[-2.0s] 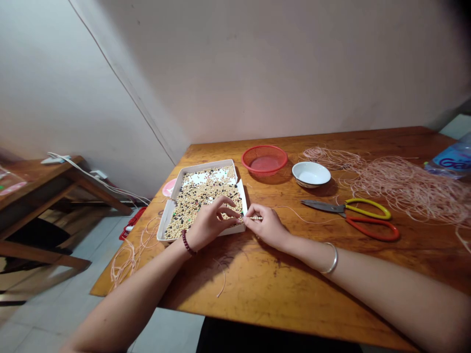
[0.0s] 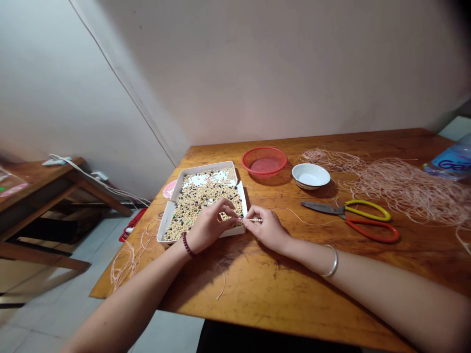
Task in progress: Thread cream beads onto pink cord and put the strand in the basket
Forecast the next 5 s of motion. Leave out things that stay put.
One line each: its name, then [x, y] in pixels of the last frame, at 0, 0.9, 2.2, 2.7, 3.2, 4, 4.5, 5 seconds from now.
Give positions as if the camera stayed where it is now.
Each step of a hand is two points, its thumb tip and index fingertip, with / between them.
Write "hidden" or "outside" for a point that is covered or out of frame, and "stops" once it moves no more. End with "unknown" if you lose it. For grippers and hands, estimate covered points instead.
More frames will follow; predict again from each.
left hand: [239, 220]/[233, 212] [237, 219]/[233, 212] [239, 221]/[235, 218] [239, 219]/[234, 219] [238, 219]/[238, 219] [236, 215]/[233, 218] [239, 219]/[240, 217] [239, 220]/[241, 219]

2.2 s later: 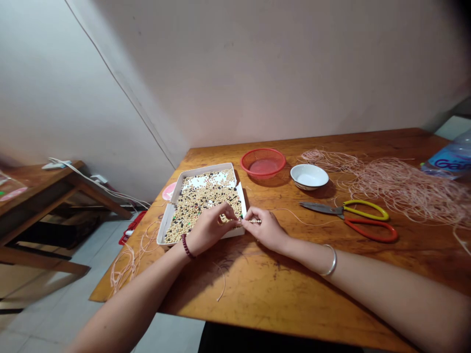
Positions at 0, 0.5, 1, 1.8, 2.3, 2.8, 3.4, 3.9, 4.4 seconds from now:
pink cord strung with cream beads: [255, 222] [256, 220] [257, 220] [256, 219] [257, 219] [256, 220] [255, 220] [256, 232] [257, 234]
left hand: [239, 223]/[235, 219] [238, 221]/[234, 221] [238, 220]/[238, 220] [236, 217]/[233, 219] [239, 220]/[239, 218] [238, 221]/[241, 220] [239, 222]/[239, 221] [233, 210]/[233, 212] [227, 205]/[226, 207]
right hand: [243, 223]/[246, 226] [243, 219]/[246, 224] [243, 218]/[246, 222] [245, 221]/[247, 222] [245, 219]/[248, 220] [244, 220]/[246, 221] [242, 221]/[244, 222] [248, 211]/[246, 222] [246, 214]/[250, 224]

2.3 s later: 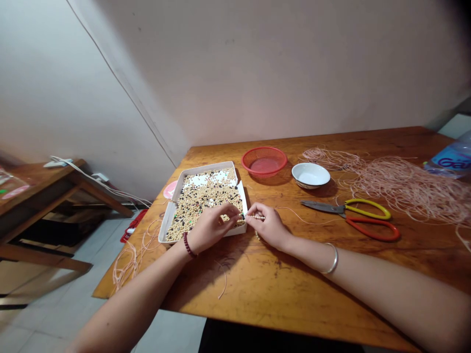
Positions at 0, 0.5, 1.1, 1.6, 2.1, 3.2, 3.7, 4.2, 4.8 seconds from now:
pink cord strung with cream beads: [258, 218] [257, 218] [256, 219] [257, 231] stops
left hand: [240, 219]/[241, 217] [239, 220]/[242, 219] [240, 220]/[240, 220] [234, 209]/[234, 210] [229, 204]/[227, 206] [231, 218]/[236, 218] [234, 212]/[232, 213] [235, 218]/[234, 218] [236, 211]/[236, 214]
right hand: [246, 217]/[249, 219] [245, 218]/[247, 220] [244, 220]/[245, 221] [249, 209]/[247, 220] [247, 212]/[251, 223] [249, 211]/[253, 221] stops

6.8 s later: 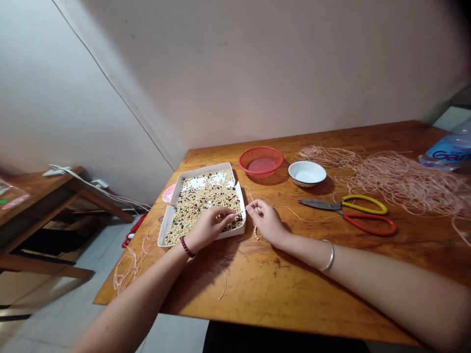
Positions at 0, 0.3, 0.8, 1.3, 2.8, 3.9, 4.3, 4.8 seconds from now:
left hand: [236, 217]/[237, 218] [237, 220]/[238, 220] [233, 215]/[235, 216] [224, 213]/[226, 211] [235, 218]/[237, 217] [236, 220]/[237, 218] stops
right hand: [247, 207]/[248, 213] [243, 210]/[245, 215] [245, 202]/[243, 209] [241, 205]/[240, 213] [240, 218]/[244, 231] [240, 220]/[243, 231] [241, 221]/[243, 232] [240, 221]/[239, 222]

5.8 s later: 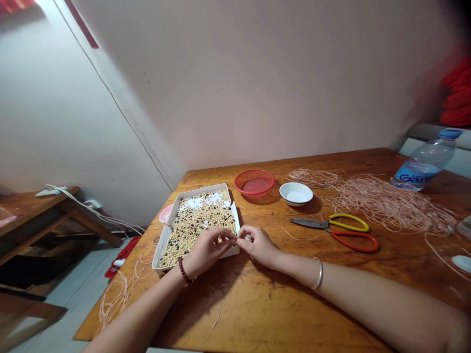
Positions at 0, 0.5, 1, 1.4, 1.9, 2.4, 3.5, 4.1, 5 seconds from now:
left hand: [235, 241]/[236, 242] [236, 243]/[236, 243] [236, 245]/[235, 246] [237, 245]/[236, 247] [238, 246]/[237, 249] [236, 240]/[237, 242] [219, 225]/[219, 228] [222, 226]/[223, 227] [229, 234]/[233, 234]
right hand: [237, 241]/[238, 243] [241, 242]/[242, 245] [239, 243]/[241, 245] [240, 243]/[241, 245] [240, 244]/[241, 245] [242, 238]/[244, 241] [235, 238]/[233, 247] [234, 240]/[229, 247] [239, 234]/[235, 236]

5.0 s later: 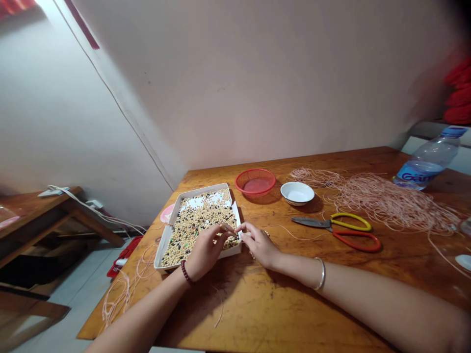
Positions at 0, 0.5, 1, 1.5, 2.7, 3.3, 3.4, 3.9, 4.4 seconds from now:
left hand: [230, 233]/[235, 234] [237, 244]/[243, 243] [233, 239]/[238, 239] [227, 231]/[230, 229] [237, 241]/[239, 246] [236, 239]/[243, 238] [236, 239]/[243, 237] [235, 237]/[239, 237] [233, 234]/[235, 236]
right hand: [241, 234]/[236, 236] [242, 236]/[240, 235] [240, 236]/[239, 235] [237, 235]/[237, 247] [241, 223]/[239, 229] [242, 223]/[240, 230] [242, 224]/[240, 231] [243, 223]/[240, 230] [245, 221]/[242, 229]

